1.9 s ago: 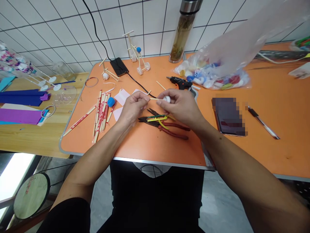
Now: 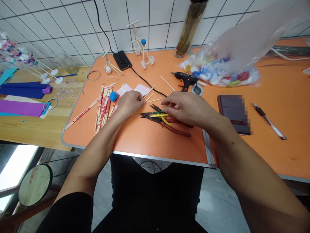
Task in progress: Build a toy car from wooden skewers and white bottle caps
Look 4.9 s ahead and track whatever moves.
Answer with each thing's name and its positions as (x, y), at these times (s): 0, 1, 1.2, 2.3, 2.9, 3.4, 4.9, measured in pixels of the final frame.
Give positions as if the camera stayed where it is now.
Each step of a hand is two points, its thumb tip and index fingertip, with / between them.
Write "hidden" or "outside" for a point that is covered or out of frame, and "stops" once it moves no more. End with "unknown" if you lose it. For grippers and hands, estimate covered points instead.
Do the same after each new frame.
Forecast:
red-handled long-nose pliers: (168, 123) (168, 123) (168, 123) (168, 123) (165, 123) (177, 133) (188, 75)
wooden skewer: (149, 98) (154, 97) (158, 103) (143, 95) (142, 98) hidden (160, 99)
left hand: (144, 103)/(142, 105) (160, 103)/(148, 102) (164, 107)/(155, 107) (143, 99)/(140, 98) (141, 100)/(140, 102) unknown
right hand: (164, 108)/(161, 107) (159, 98)/(158, 97) (155, 95)/(161, 99) (170, 117)/(174, 115) (171, 126)/(168, 118) (181, 145)/(179, 143) (163, 89)/(171, 84)

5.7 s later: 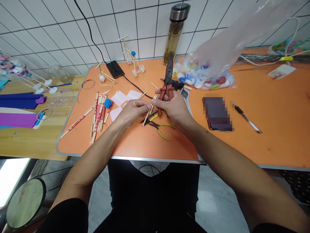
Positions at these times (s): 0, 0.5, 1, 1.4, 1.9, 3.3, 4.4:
red-handled long-nose pliers: (168, 86) (164, 87) (163, 88) (164, 88) (161, 91) (159, 94) (163, 89)
wooden skewer: (149, 111) (149, 114) (151, 115) (148, 107) (146, 102) hidden (130, 79)
left hand: (154, 107)/(153, 110) (155, 111)/(153, 112) (158, 115)/(153, 114) (155, 104)/(148, 104) (151, 96)/(146, 100) (143, 98)/(142, 94) (130, 84)/(126, 91)
right hand: (149, 101)/(156, 93) (145, 104)/(154, 95) (144, 106)/(154, 96) (148, 103)/(155, 97) (147, 107)/(153, 98) (158, 105)/(156, 100) (154, 94)/(153, 95)

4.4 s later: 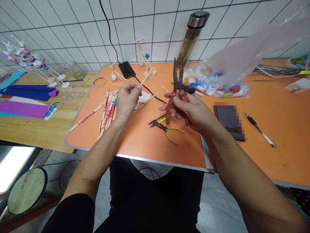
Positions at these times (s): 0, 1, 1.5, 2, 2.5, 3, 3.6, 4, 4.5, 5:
red-handled long-nose pliers: (177, 92) (161, 100) (162, 101) (163, 102) (163, 102) (165, 102) (164, 102) (163, 103) (164, 104) (166, 103)
wooden skewer: (144, 80) (162, 91) (162, 92) (163, 91) (162, 92) (165, 91) (162, 91) (162, 91) (162, 93) (154, 85)
left hand: (144, 85)/(139, 90) (154, 98)/(153, 99) (154, 99)/(153, 100) (157, 100)/(153, 101) (155, 101)/(151, 104) (161, 101)/(156, 101) (158, 99)/(154, 101) (159, 99)/(153, 102) (156, 101)/(154, 103) (152, 91)/(147, 96)
right hand: (168, 96)/(165, 97) (163, 108)/(159, 98) (165, 107)/(163, 108) (166, 108)/(164, 109) (165, 108)/(162, 109) (166, 107)/(164, 109) (164, 108)/(162, 109) (164, 108)/(161, 108) (163, 108)/(163, 110) (167, 109)/(163, 104)

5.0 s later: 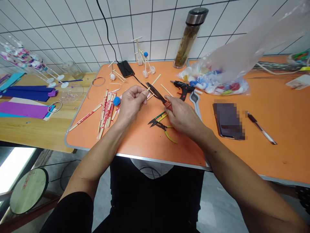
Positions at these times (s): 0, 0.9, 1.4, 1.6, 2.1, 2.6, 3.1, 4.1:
red-handled long-nose pliers: (165, 102) (165, 103) (163, 103) (164, 103) (164, 114) (155, 140) (159, 141) (159, 141)
wooden skewer: (152, 84) (150, 84) (148, 86) (147, 87) (142, 96) (146, 102) (150, 108) (167, 92)
left hand: (151, 90)/(146, 95) (150, 90)/(144, 94) (146, 93)/(143, 95) (147, 93)/(143, 96) (149, 96)/(140, 104) unknown
right hand: (166, 108)/(162, 103) (171, 108)/(165, 102) (173, 107)/(167, 102) (173, 106)/(168, 99) (171, 118)/(167, 116) (157, 146)/(160, 141) (158, 106)/(151, 102) (173, 98)/(170, 98)

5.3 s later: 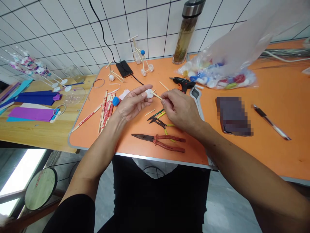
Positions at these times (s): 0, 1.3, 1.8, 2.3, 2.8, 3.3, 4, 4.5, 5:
left hand: (150, 93)/(151, 87) (148, 91)/(149, 92) (146, 91)/(144, 89) (153, 96)/(148, 89) (154, 96)/(150, 90) (154, 94)/(151, 89) (151, 96)/(152, 91) stops
right hand: (164, 101)/(161, 102) (164, 103)/(161, 104) (164, 103)/(161, 104) (164, 103)/(162, 101) (162, 104)/(160, 102) (163, 104)/(160, 104) (159, 105)/(157, 110) (157, 105)/(158, 110) (157, 104)/(159, 106)

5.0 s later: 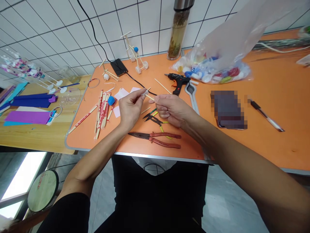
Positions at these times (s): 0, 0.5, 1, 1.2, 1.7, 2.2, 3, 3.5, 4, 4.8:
left hand: (147, 94)/(146, 90) (144, 90)/(144, 88) (146, 92)/(146, 93) (148, 93)/(147, 93) (149, 94)/(148, 94) (149, 95)/(147, 95) (149, 93)/(148, 93) (151, 96)/(150, 92) (148, 92)/(148, 89) (154, 97)/(152, 90)
right hand: (151, 102)/(153, 104) (153, 100)/(153, 107) (155, 100)/(154, 104) (156, 101)/(156, 103) (157, 102)/(156, 106) (156, 102)/(155, 107) (151, 99)/(148, 104) (152, 98)/(149, 104) (147, 105)/(147, 88) (148, 109)/(146, 92)

